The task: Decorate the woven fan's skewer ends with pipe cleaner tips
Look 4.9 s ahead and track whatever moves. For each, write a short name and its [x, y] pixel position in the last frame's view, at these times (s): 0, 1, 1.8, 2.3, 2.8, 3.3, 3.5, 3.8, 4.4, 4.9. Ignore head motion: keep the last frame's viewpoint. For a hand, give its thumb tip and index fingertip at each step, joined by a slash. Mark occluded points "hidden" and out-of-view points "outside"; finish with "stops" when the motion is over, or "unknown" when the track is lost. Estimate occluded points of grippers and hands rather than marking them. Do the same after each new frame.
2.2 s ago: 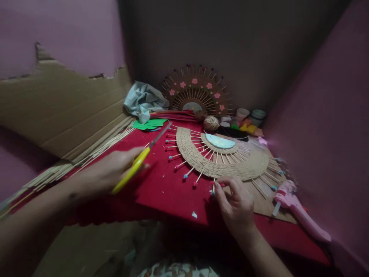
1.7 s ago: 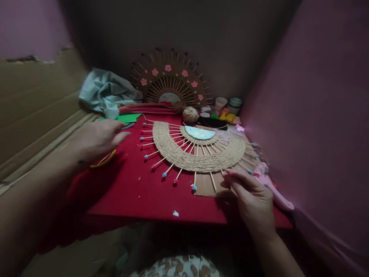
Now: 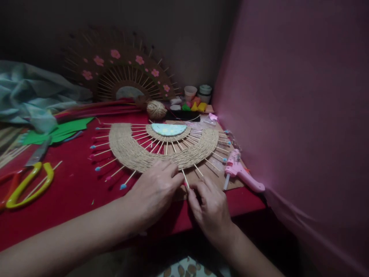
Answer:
short red pipe cleaner piece: hidden hidden hidden hidden hidden hidden hidden hidden [191, 178] [190, 187]
left hand: [181, 184]/[177, 188] [185, 184]/[186, 186] [187, 188]/[188, 184] [188, 187]/[188, 185] [187, 188]/[187, 189] [186, 190]/[188, 189] [186, 189]/[184, 191] [194, 185]/[190, 185] [189, 183]/[186, 182] [191, 188]/[190, 188]
right hand: [193, 188]/[188, 191] [191, 188]/[188, 188] [195, 187]/[193, 177] [195, 187]/[194, 178] [195, 187]/[191, 188] [195, 187]/[192, 191] [195, 187]/[191, 191] [196, 188]/[192, 191] [194, 186]/[191, 186] [193, 190]/[187, 189]

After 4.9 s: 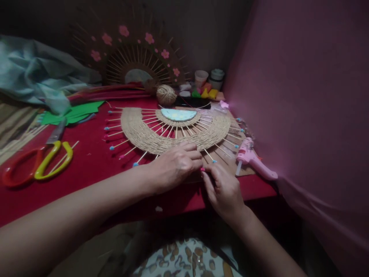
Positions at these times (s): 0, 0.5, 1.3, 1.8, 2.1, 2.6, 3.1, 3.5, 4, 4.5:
right hand: [205, 172]/[199, 172] [207, 167]/[202, 166] [205, 170]/[203, 165] [203, 174]/[203, 166] [203, 174]/[202, 170] [205, 176]/[202, 170] [205, 176]/[203, 172] [205, 173]/[205, 184] [209, 173]/[202, 174] [209, 180]/[205, 176]

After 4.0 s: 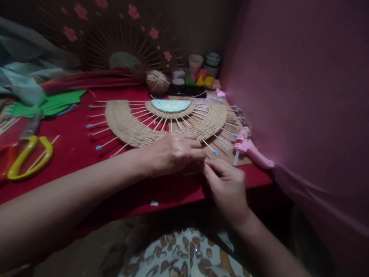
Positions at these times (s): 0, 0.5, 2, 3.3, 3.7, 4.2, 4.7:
woven twine fan with skewers: [168, 122] [167, 122] [162, 124] stops
right hand: [205, 164]/[198, 165] [206, 171]/[202, 168] [204, 170]/[200, 166] [205, 158]/[205, 166] [205, 170]/[198, 168] [206, 159]/[205, 164] [203, 162]/[202, 166]

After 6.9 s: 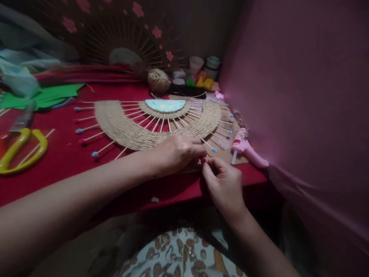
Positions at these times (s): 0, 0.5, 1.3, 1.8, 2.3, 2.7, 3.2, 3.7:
left hand: [204, 160]/[200, 161] [204, 157]/[199, 161] [206, 162]/[201, 162] [203, 162]/[201, 161] [206, 161]/[202, 160] [204, 163]/[201, 164] [206, 162]/[203, 160] [204, 157]/[203, 154]
right hand: [205, 163]/[199, 165] [206, 166]/[201, 168] [206, 156]/[205, 167] [203, 162]/[198, 166] [207, 164]/[201, 157] [208, 163]/[202, 160] [208, 161]/[204, 158] [199, 163]/[201, 162]

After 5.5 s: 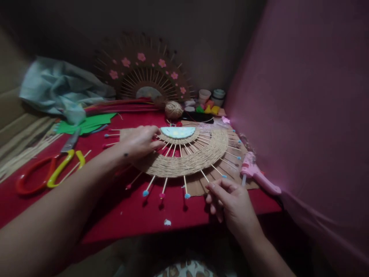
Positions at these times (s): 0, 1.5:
woven twine fan with skewers: [176, 150] [157, 147]
left hand: [164, 143]/[160, 138] [136, 140]/[137, 129]
right hand: [206, 181]/[209, 192] [218, 133]/[215, 134]

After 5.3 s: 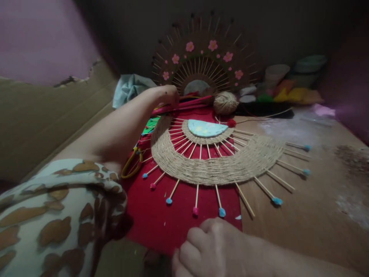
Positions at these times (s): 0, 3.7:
right hand: [175, 268]/[184, 266] [179, 256]/[191, 254]

